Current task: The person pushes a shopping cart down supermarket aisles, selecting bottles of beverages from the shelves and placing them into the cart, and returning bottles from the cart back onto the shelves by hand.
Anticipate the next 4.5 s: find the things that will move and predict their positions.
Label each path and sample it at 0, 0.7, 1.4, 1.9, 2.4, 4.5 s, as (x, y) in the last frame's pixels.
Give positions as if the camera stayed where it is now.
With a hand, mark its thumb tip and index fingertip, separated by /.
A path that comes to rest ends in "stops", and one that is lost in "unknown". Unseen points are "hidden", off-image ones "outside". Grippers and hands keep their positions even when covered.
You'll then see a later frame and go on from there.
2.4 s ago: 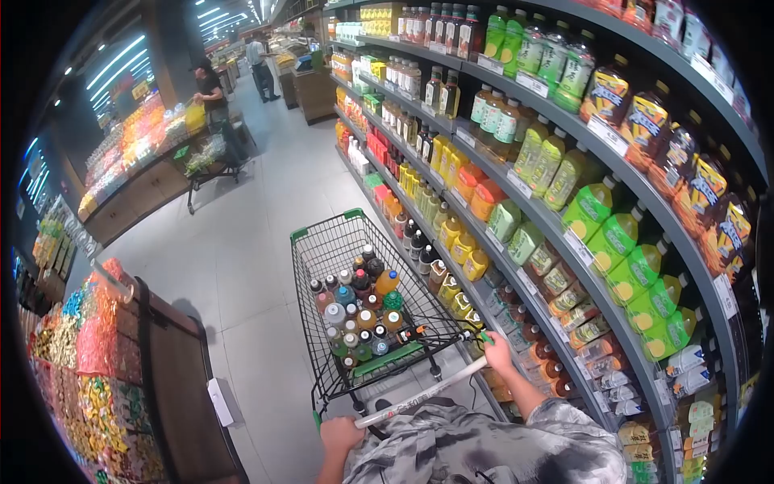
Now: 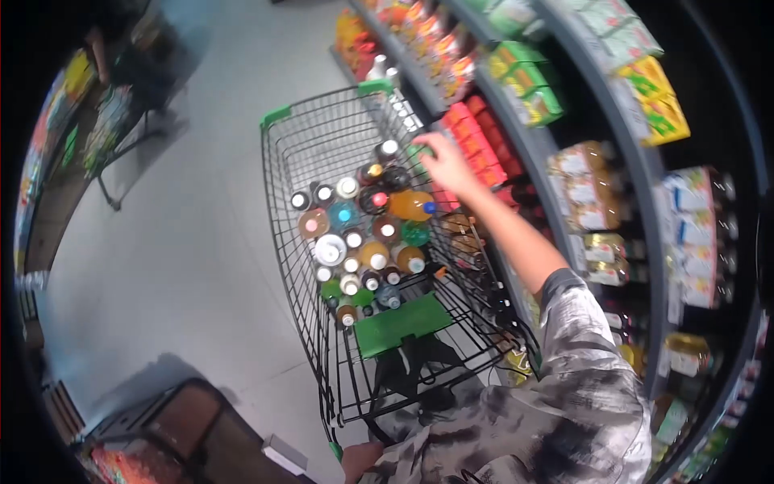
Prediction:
green-trimmed wire shopping cart: (369, 248) (358, 236) (380, 287) (405, 321) (401, 329) hidden
dark red drink bottle with white cap: (385, 152) (373, 133) (658, 359) outside hidden hidden
left hand: outside (388, 459)/(377, 449) (383, 440)/(373, 427) (381, 430)/(367, 414) (379, 431)/(366, 416) unknown
right hand: (420, 156)/(415, 143) (381, 134)/(377, 122) (732, 365)/(734, 253) outside unknown

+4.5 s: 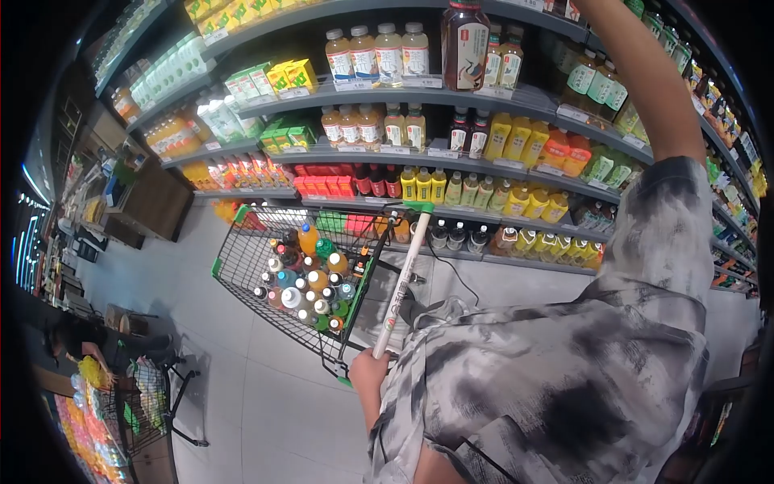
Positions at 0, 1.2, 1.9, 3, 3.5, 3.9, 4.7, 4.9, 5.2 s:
green-trimmed wire shopping cart: hidden (294, 275) (307, 263) (310, 298) (349, 337) (360, 368) (329, 349) (327, 349) (322, 362)

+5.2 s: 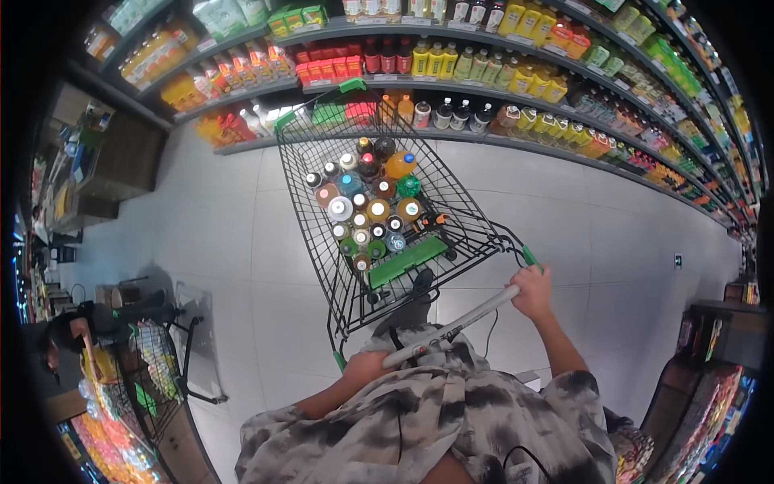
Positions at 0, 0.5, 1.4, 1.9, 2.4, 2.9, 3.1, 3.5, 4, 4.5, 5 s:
green-trimmed wire shopping cart: (371, 208) (366, 250) (406, 256) (504, 236) (588, 222) (645, 211) (659, 211) (687, 215) (705, 220) (716, 225) (723, 228)
left hand: (394, 371)/(386, 364) (317, 373)/(315, 365) (280, 299)/(283, 291) (342, 257)/(344, 248) (460, 212)/(460, 204) (574, 187)/(572, 181) (600, 183)/(599, 178) (648, 180)/(647, 177) (679, 189)/(677, 185) (697, 195)/(695, 192) (707, 199)/(706, 197)
right hand: (509, 288)/(516, 287) (456, 367)/(457, 367) (383, 396)/(385, 394) (432, 371)/(437, 369) (524, 334)/(530, 331) (606, 296)/(611, 294) (627, 286)/(632, 283) (663, 267)/(666, 265) (688, 259)/(689, 258) (704, 254)/(705, 253) (714, 252)/(715, 251)

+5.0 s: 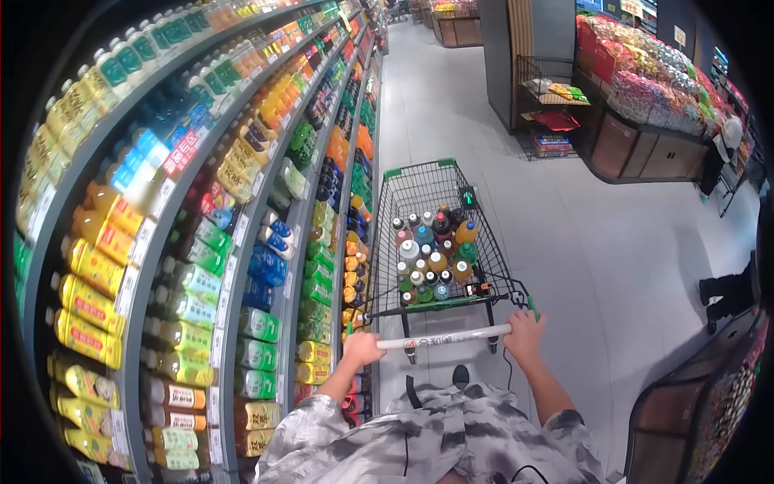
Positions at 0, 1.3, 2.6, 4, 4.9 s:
green-trimmed wire shopping cart: (435, 252) (404, 102) (402, 64) (400, 58) (392, 57)
cola bottle with yellow cap: (444, 215) (444, 215) (444, 215) (394, 35) (326, 39)
left hand: (383, 350)/(378, 345) (371, 148)/(368, 147) (387, 90)/(386, 92) (391, 72)/(389, 73) (393, 70)/(392, 71)
right hand: (511, 328)/(510, 324) (449, 135)/(447, 132) (440, 66)/(440, 64) (397, 29)/(397, 27) (326, 36)/(325, 35)

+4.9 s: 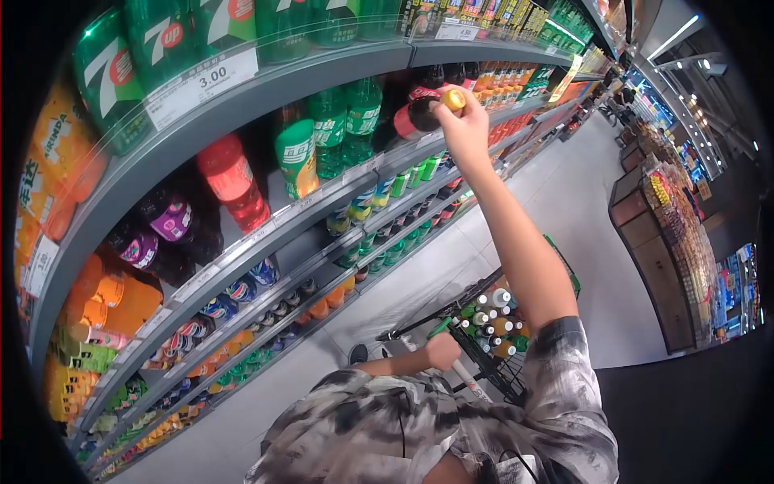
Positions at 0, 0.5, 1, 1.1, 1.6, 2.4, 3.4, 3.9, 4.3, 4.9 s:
green-trimmed wire shopping cart: (498, 324) (500, 323) (498, 309) (498, 310) (528, 312) (557, 313) (583, 301) (584, 308) (562, 301) (566, 296)
cola bottle with yellow cap: (423, 113) (398, 109) (391, 112) (391, 113) (399, 100) (399, 100) (399, 100) hidden hidden hidden
left hand: (444, 362)/(445, 359) (443, 362)/(443, 358) (444, 360)/(443, 357) (444, 359)/(443, 356) (443, 355)/(442, 349) (473, 357)/(466, 352) (549, 379)/(543, 377) (565, 399)/(558, 399) (580, 396)/(573, 397) (601, 376)/(595, 379)
right hand: (432, 103)/(440, 93) (404, 72)/(414, 71) (384, 66)/(395, 63) (382, 71)/(396, 69) (522, 355)/(521, 355) (559, 408)/(557, 408) (606, 360)/(607, 356) (614, 344)/(614, 340) (611, 327)/(609, 323) (609, 287)/(606, 283)

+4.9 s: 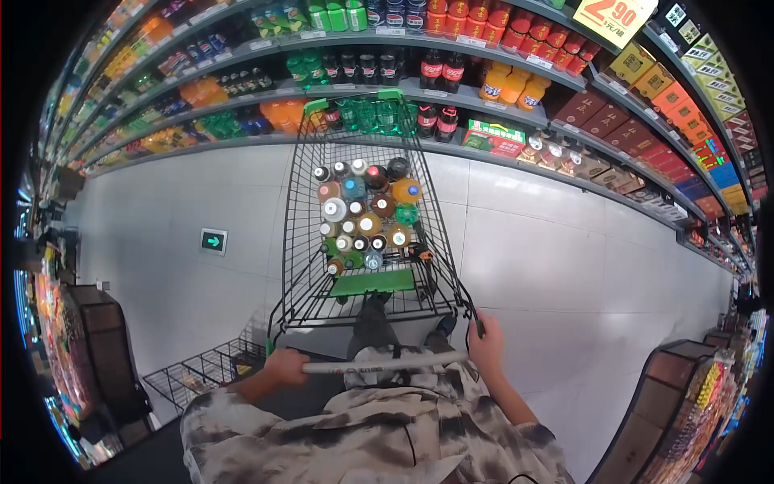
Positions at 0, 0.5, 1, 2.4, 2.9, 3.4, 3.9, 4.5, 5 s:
green-trimmed wire shopping cart: (365, 220) (354, 217) (321, 201) (289, 173) (296, 154) (297, 160) (299, 169) (297, 178) (281, 186)
black Pepsi bottle with black cap: (397, 169) (397, 169) (397, 169) (258, 70) (402, 50) (414, 60) (410, 66) (410, 68) (377, 64)
left hand: (307, 377)/(303, 369) (373, 371)/(366, 368) (402, 344)/(392, 341) (392, 268)/(385, 271) (382, 255)/(374, 261) (384, 262)/(371, 269) (386, 262)/(373, 269) (377, 267)/(370, 272) (377, 267)/(363, 267)
right hand: (473, 324)/(476, 313) (497, 237)/(494, 226) (430, 145)/(421, 140) (253, 44)/(261, 40) (399, 37)/(409, 33) (414, 57)/(423, 58) (408, 53)/(414, 50) (413, 57)/(418, 54) (273, 121)/(275, 119)

